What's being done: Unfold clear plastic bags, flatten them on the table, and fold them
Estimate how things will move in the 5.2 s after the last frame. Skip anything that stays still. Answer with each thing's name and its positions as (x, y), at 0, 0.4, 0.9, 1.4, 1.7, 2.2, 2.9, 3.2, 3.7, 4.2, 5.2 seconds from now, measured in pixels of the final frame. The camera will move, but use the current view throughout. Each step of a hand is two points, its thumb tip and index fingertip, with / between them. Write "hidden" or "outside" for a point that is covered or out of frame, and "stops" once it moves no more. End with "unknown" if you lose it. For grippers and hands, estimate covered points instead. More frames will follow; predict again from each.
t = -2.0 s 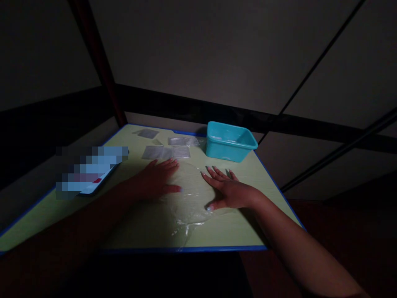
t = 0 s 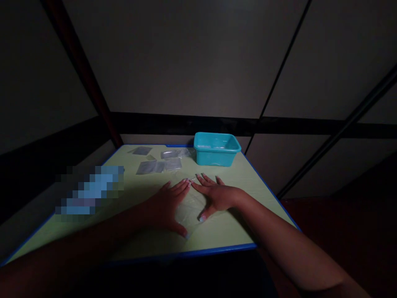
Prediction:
large clear plastic bag: (189, 212) (185, 211) (187, 207) (191, 205) (194, 200) (192, 197) (195, 199) (196, 201) (196, 203) (194, 207) (196, 209)
left hand: (186, 233)/(191, 186) (184, 213)/(187, 181) (182, 190)/(174, 197) (182, 217)/(175, 208) (180, 201)/(175, 203) (184, 203)/(185, 191) (180, 186)/(175, 191) (182, 187)/(181, 191) (182, 189)/(187, 188) (183, 195)/(192, 190) (182, 202)/(188, 177)
right hand: (201, 224)/(191, 181) (201, 224)/(192, 181) (203, 211)/(198, 179) (203, 210)/(199, 178) unknown

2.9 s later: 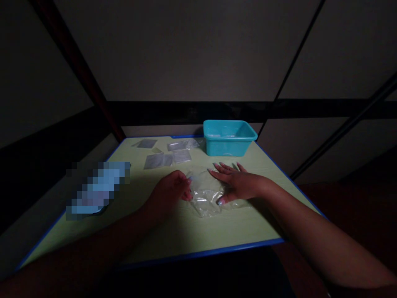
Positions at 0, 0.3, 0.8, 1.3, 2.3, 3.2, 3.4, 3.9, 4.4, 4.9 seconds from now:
large clear plastic bag: (210, 193) (210, 195) (211, 196) (210, 202) (211, 203) (209, 202) (209, 202) (204, 201) (201, 203) (202, 207)
left hand: (193, 179)/(188, 185) (196, 181)/(194, 185) (197, 184)/(201, 181) (199, 190)/(207, 183) (197, 197)/(201, 169) (194, 197)/(189, 187) (194, 200)/(189, 175) (184, 188)/(180, 163) (178, 194)/(176, 161) (201, 228)/(201, 179)
right hand: (220, 206)/(210, 170) (225, 214)/(210, 172) (224, 213)/(210, 172) (224, 212)/(210, 172) (229, 213)/(211, 172) (232, 208)/(216, 169) stops

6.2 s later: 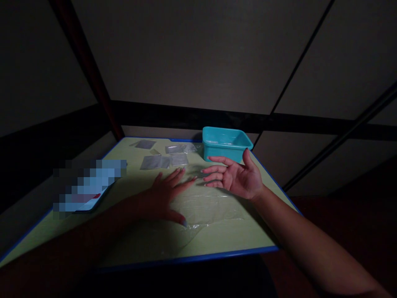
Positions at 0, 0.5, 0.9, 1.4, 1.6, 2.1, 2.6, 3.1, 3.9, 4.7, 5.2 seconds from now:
large clear plastic bag: (197, 211) (198, 211) (198, 211) (198, 211) (198, 211) (196, 212) (194, 217) (193, 217) (190, 213) stops
left hand: (186, 227)/(193, 180) (188, 230)/(198, 187) (186, 232)/(198, 188) (183, 235)/(198, 191) (184, 234)/(196, 191) (189, 216)/(193, 178) (190, 211)/(193, 177) (184, 205)/(185, 171) (180, 194)/(178, 169) (183, 188)/(188, 169) (184, 214)/(188, 174)
right hand: (244, 147)/(213, 159) (239, 151)/(243, 163) (239, 149)/(242, 162) (236, 165)/(234, 168) (236, 177)/(227, 179) (216, 176)/(210, 162) (211, 233)/(191, 190) (215, 231)/(197, 182) (217, 225)/(201, 178) (209, 243)/(187, 191) (202, 212)/(199, 174)

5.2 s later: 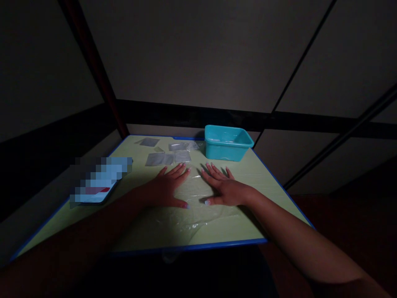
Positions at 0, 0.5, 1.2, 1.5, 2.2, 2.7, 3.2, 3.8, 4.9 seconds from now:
large clear plastic bag: (192, 207) (192, 207) (190, 206) (186, 201) stops
left hand: (187, 208)/(190, 170) (189, 203)/(193, 172) (186, 176)/(186, 163) (174, 158)/(180, 153) (176, 158)/(181, 153) (176, 159)/(181, 153) (177, 159)/(183, 173) (191, 206)/(183, 203) (188, 198)/(188, 195)
right hand: (204, 206)/(201, 171) (204, 207)/(199, 175) (208, 218)/(196, 182) (214, 253)/(186, 229) (221, 280)/(187, 261) (211, 277)/(178, 244) (213, 269)/(179, 230) (213, 249)/(184, 215) (214, 244)/(192, 215)

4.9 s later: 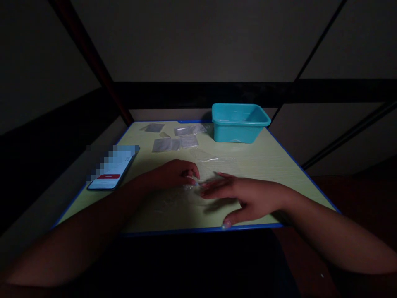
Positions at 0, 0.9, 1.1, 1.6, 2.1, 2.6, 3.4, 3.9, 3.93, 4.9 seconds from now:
left hand: (197, 183)/(197, 180) (200, 188)/(209, 167) (199, 183)/(209, 161) (197, 177)/(202, 152) (166, 130)/(176, 138) (154, 127)/(166, 154) (165, 130)/(184, 139) (166, 132)/(183, 139) (166, 132)/(183, 139) (174, 139)/(170, 140)
right hand: (226, 228)/(201, 200) (221, 253)/(189, 211) (220, 254)/(189, 207) (219, 245)/(190, 201) (221, 164)/(214, 151) (220, 164)/(214, 155) (220, 169)/(214, 156) (221, 173)/(213, 156) (221, 173)/(213, 156) (228, 195)/(212, 155)

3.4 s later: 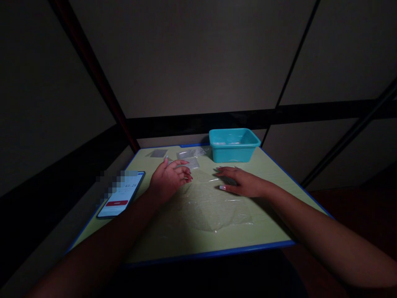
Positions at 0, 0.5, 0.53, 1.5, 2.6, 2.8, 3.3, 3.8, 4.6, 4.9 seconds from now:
left hand: (170, 156)/(187, 163) (171, 158)/(186, 163) (171, 158)/(186, 163) (177, 163)/(174, 164) (195, 192)/(196, 175) (195, 192)/(196, 175) (197, 191)/(197, 173) (197, 196)/(199, 179) (200, 206)/(205, 181) (196, 186)/(196, 170)
right hand: (222, 189)/(215, 176) (223, 192)/(214, 176) (223, 193)/(214, 176) (232, 215)/(213, 176) unknown

